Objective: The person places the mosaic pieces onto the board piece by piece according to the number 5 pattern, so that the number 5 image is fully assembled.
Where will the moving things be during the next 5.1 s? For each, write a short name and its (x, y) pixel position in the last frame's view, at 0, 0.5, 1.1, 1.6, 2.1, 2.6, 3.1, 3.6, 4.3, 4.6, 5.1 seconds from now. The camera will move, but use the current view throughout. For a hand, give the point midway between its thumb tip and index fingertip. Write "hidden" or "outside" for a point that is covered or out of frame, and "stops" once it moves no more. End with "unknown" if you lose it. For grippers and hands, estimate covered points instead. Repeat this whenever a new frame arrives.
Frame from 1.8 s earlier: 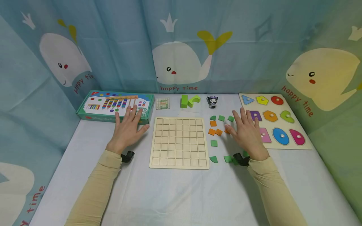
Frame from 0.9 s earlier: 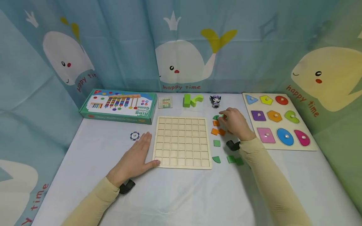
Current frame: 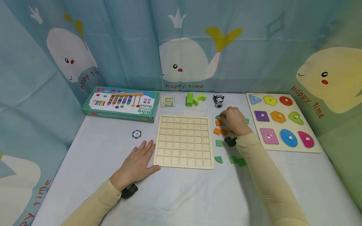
green quarter-circle tile: (218, 117) (217, 117) (217, 110) (187, 122) (178, 125) stops
green square tile: (228, 118) (228, 118) (228, 118) (228, 118) (228, 118) (228, 118) (228, 118) (228, 118) (227, 117) (226, 116) (200, 120)
right hand: (227, 118) (226, 117) (222, 112) (194, 123) (185, 126) (186, 126) (213, 122) (237, 117) (236, 118) (235, 117) (209, 121)

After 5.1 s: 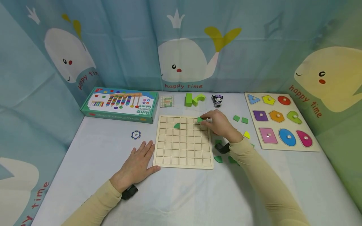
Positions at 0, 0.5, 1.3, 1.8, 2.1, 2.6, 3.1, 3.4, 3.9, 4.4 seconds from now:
green square tile: (200, 120) (185, 125) stops
green square tile: (236, 118) (236, 118) (236, 118) (236, 118) (236, 118) (236, 118) (234, 116) (230, 114) (208, 118) (194, 122)
right hand: (208, 121) (193, 126) (191, 127) (220, 121) (240, 119) (245, 119) (243, 117) (237, 115) (216, 120) (201, 123)

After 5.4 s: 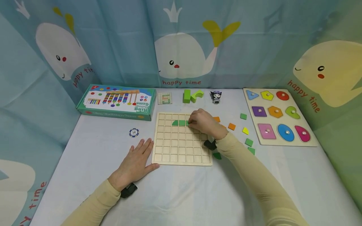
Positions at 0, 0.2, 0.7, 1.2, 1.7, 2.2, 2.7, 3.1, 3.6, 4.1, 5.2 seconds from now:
green square tile: (243, 116) (243, 116) (243, 116) (243, 116) (243, 116) (243, 112) (225, 112) (206, 120) (198, 123) stops
right hand: (196, 125) (199, 124) (237, 116) (253, 117) (252, 117) (251, 115) (232, 113) (214, 121) (205, 123) (202, 124) (228, 117)

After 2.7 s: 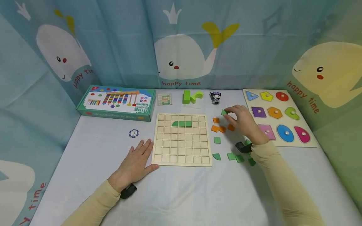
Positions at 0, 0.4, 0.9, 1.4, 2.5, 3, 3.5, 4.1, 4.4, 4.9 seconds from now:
green square tile: (224, 112) (206, 120) (198, 123) stops
orange square tile: (216, 120) (216, 120) (216, 120) (216, 120) (216, 120) (216, 120) (217, 118) (211, 118) (202, 120) (185, 125)
right hand: (232, 114) (213, 121) (205, 124) (202, 125) (227, 117) (225, 120) (226, 119) (220, 119) (210, 121) (193, 125)

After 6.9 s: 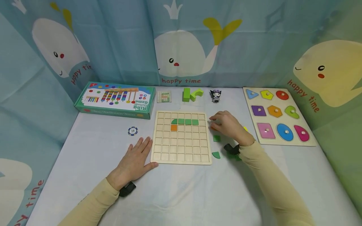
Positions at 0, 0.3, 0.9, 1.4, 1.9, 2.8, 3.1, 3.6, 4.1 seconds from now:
orange square tile: (214, 126) (214, 126) (214, 123) (202, 122) (183, 127) (173, 134) stops
right hand: (217, 122) (222, 127) (222, 124) (209, 124) (191, 128) (181, 135) (181, 137) (203, 130) (228, 127)

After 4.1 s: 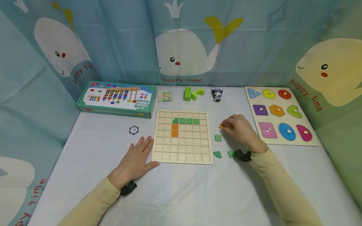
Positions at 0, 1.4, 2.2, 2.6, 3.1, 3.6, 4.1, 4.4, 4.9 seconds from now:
orange square tile: (222, 126) (211, 123) (187, 130) (183, 132) stops
right hand: (229, 127) (218, 125) (194, 131) (190, 133) (188, 136) (197, 133) (227, 126) (240, 127) (241, 127)

